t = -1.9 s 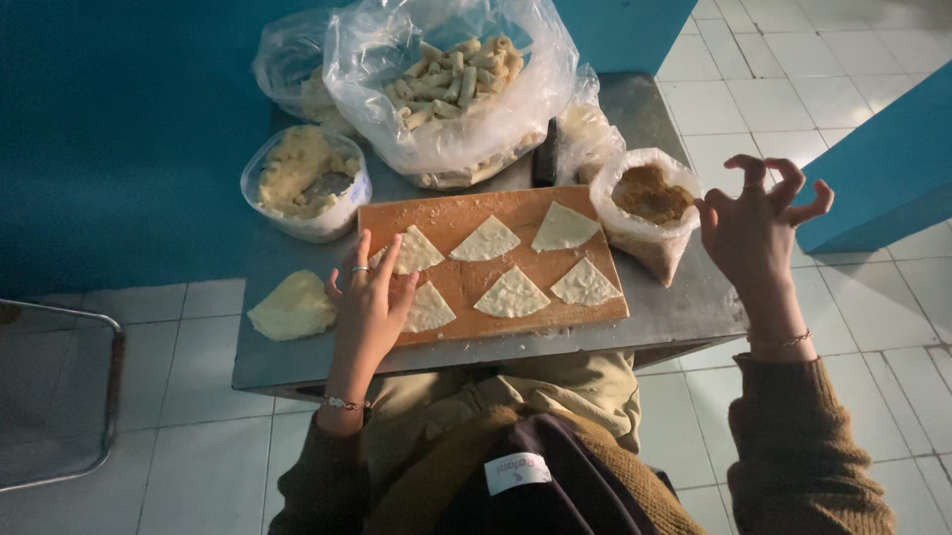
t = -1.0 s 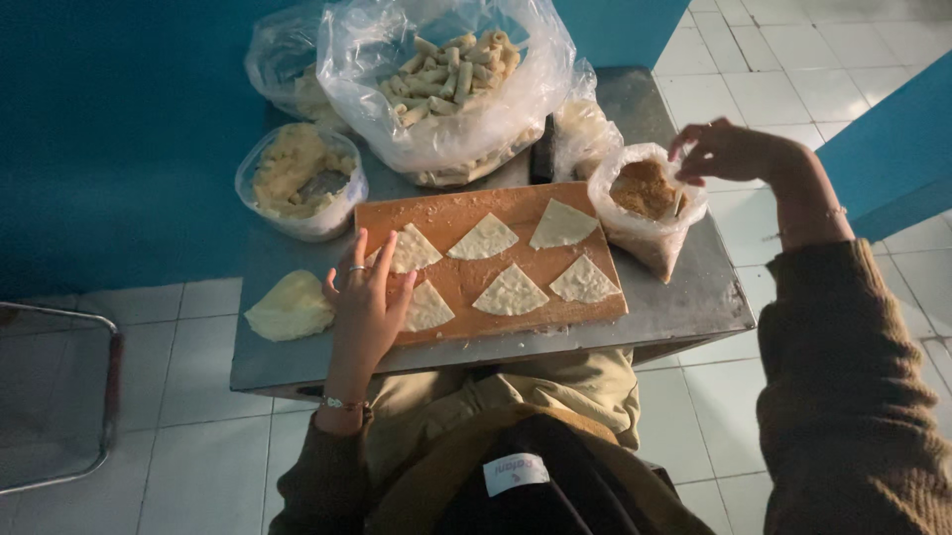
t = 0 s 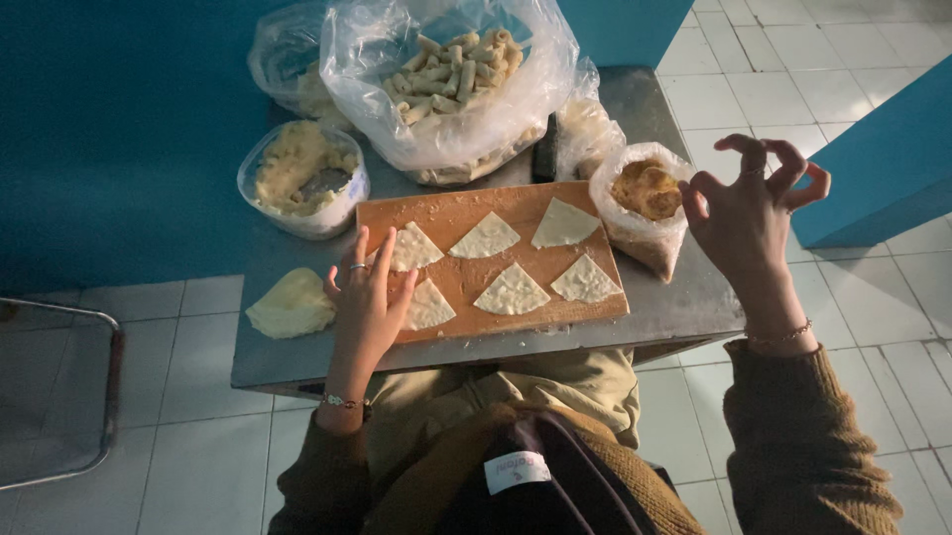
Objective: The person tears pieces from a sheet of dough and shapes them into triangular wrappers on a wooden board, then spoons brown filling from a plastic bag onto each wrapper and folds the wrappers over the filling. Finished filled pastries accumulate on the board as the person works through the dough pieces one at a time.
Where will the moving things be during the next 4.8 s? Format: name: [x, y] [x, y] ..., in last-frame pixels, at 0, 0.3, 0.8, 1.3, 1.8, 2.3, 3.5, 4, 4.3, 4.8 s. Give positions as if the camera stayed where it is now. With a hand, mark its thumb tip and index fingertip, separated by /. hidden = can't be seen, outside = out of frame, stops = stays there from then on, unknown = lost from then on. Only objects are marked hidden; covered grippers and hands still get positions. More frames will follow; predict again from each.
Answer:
small pale plastic spoon: [668, 184] [668, 189] [681, 202] [676, 203] [573, 272] [564, 280] [630, 277] [632, 277] [638, 264] [598, 219]
left hand: [414, 276]/[390, 229] [414, 276]/[390, 229] [414, 276]/[391, 230] [409, 273]/[389, 232] [465, 300]/[461, 260] [503, 316]/[509, 295] [566, 312]/[584, 281] [575, 311]/[582, 289] [572, 309]/[580, 284] [542, 304]/[546, 278]
right hand: [693, 201]/[701, 215] [688, 204]/[699, 220] [707, 193]/[704, 206] [713, 198]/[709, 223] [611, 267]/[612, 264] [592, 279]/[597, 275] [667, 284]/[672, 277] [669, 281]/[675, 278] [678, 269]/[682, 272] [641, 229]/[645, 230]

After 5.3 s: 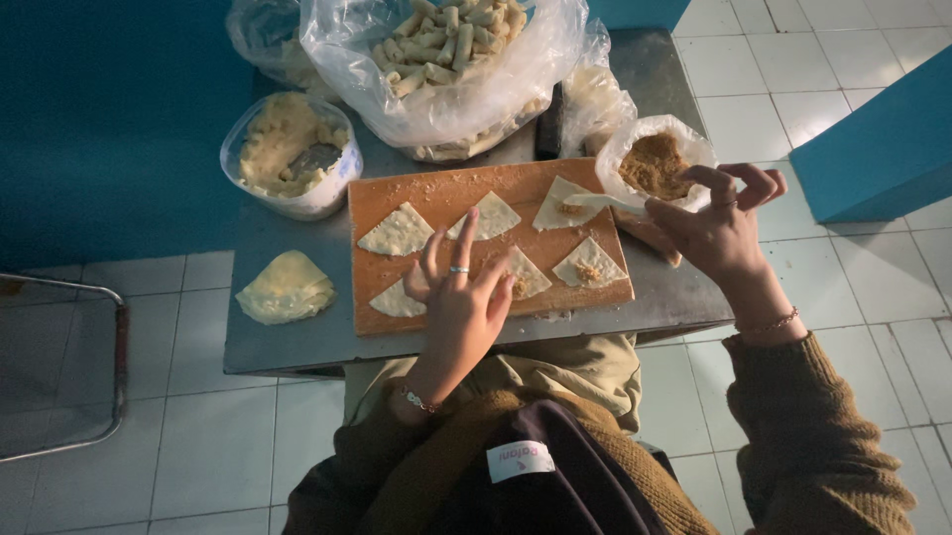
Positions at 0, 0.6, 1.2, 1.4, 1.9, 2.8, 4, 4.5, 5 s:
small pale plastic spoon: [610, 201] [692, 167] [703, 177] [702, 164] [570, 173] [527, 191] [524, 189] [521, 188] [458, 200]
left hand: [507, 280]/[513, 254] [466, 281]/[472, 265] [460, 275]/[466, 260] [451, 269]/[457, 252] [443, 250]/[446, 229] [458, 248]/[486, 213] [462, 251]/[489, 217] [461, 250]/[484, 215] [374, 265]/[394, 232]
right hand: [654, 211]/[654, 215] [725, 183]/[726, 190] [739, 165]/[733, 185] [742, 157]/[732, 165] [616, 163]/[612, 170] [551, 181]/[555, 179] [547, 177]/[556, 178] [552, 174]/[561, 175] [490, 186]/[489, 177]

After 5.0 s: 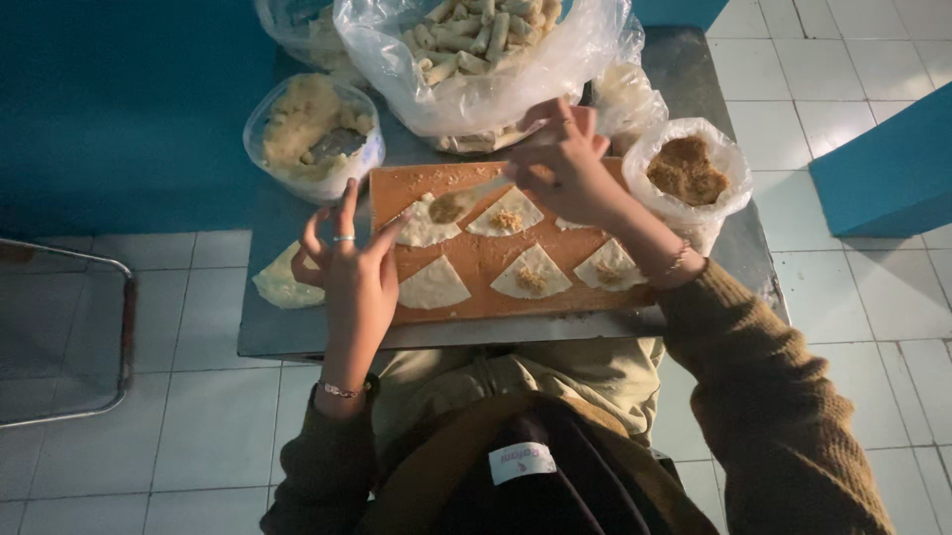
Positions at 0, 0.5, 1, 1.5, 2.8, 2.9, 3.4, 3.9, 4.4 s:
small pale plastic spoon: [476, 193] [460, 200] [459, 198] [464, 193] [469, 261] [469, 259] [474, 254] [712, 166] [714, 191]
left hand: [387, 254]/[410, 222] [399, 249]/[420, 218] [401, 251]/[420, 220] [403, 252]/[417, 226] [406, 299]/[427, 283] [411, 301]/[429, 288] [411, 300]/[424, 279] [440, 275]/[440, 270] [493, 292]/[480, 277]
right hand: [509, 181]/[508, 171] [482, 188]/[489, 183] [478, 188]/[487, 184] [492, 180]/[497, 178] [495, 254]/[499, 247] [495, 252]/[498, 242] [507, 241]/[512, 235] [752, 179]/[745, 192] [615, 283]/[626, 264]

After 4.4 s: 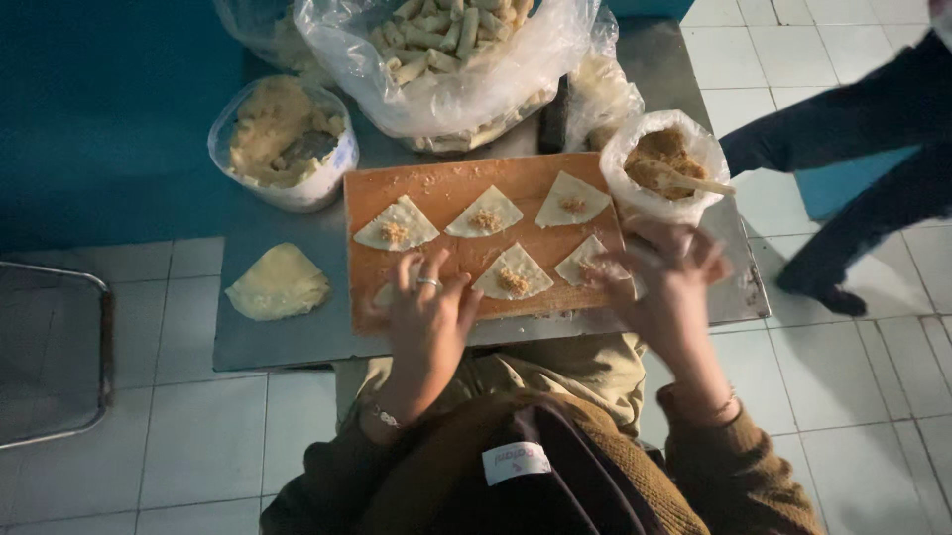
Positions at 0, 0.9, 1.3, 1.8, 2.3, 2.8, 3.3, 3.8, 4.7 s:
left hand: [478, 291]/[465, 277] [509, 291]/[502, 287] [509, 287]/[517, 264] [517, 293]/[518, 287] [517, 292]/[520, 285] [514, 299]/[519, 288] [517, 291]/[519, 272] [520, 306]/[517, 286] [517, 287]/[517, 279]
right hand: [599, 277]/[609, 258] [550, 291]/[559, 279] [547, 293]/[554, 282] [555, 292]/[559, 280] [553, 294]/[565, 279] [537, 287]/[541, 274] [539, 284]/[528, 273] [534, 315]/[532, 281] [532, 290]/[532, 274]

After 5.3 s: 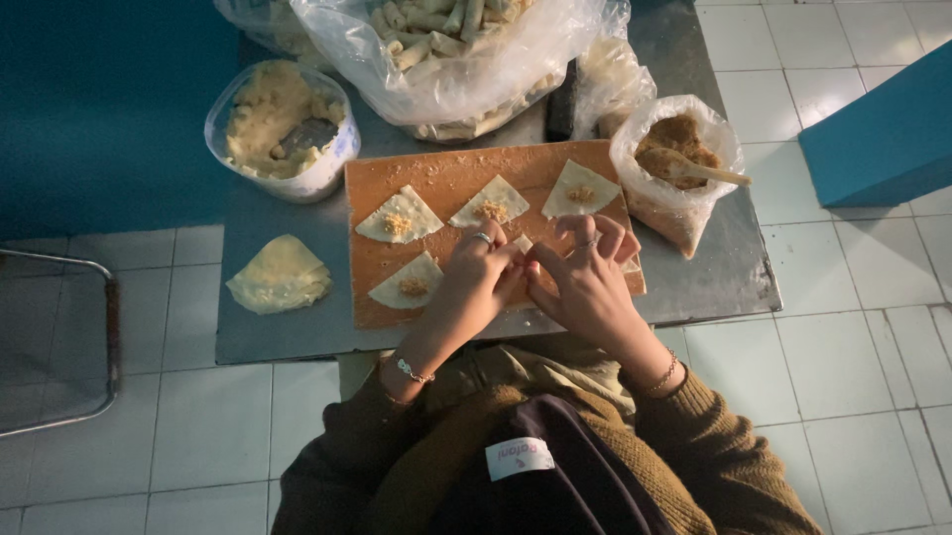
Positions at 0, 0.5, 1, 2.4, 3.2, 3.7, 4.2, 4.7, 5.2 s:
triangular dough wrapper: [522, 253] [520, 255] [524, 258] [516, 251] [516, 238] [513, 226] hidden hidden hidden
left hand: [522, 268]/[515, 264] [519, 268]/[513, 261] [513, 280]/[510, 271] [515, 267]/[502, 250] [496, 252]/[510, 233] [461, 258]/[461, 231] [380, 291]/[365, 278] [394, 290]/[382, 291] [415, 283]/[410, 279]
right hand: [531, 277]/[532, 253] [531, 273]/[537, 255] [532, 283]/[537, 269] [528, 270]/[525, 254] [538, 258]/[526, 243] [531, 244]/[521, 222] [451, 113]/[464, 73] [465, 304]/[465, 277] [458, 292]/[456, 280]

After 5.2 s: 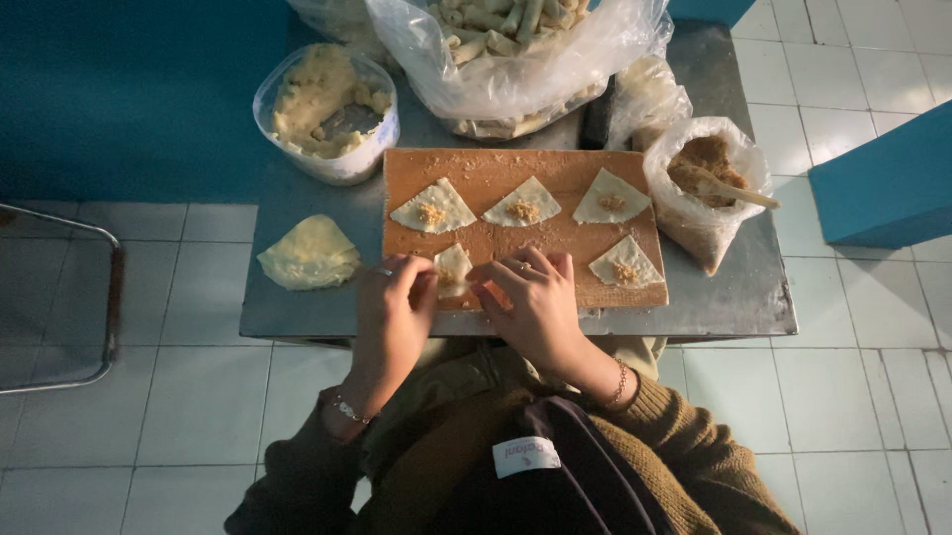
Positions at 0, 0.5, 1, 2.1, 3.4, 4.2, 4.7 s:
triangular dough wrapper: [449, 272] [449, 262] [451, 265] [453, 257] [449, 255] [446, 248] [446, 238]
left hand: [433, 277]/[429, 272] [449, 279]/[453, 251] [444, 291]/[445, 276] [442, 276]/[443, 262] [432, 275]/[434, 261] [435, 263]/[443, 241] [390, 227]/[386, 212]
right hand: [475, 290]/[475, 278] [471, 293]/[466, 262] [461, 304]/[462, 265] [458, 292]/[456, 275] [457, 279]/[452, 262] [455, 264]/[451, 247] [456, 254]/[452, 236]

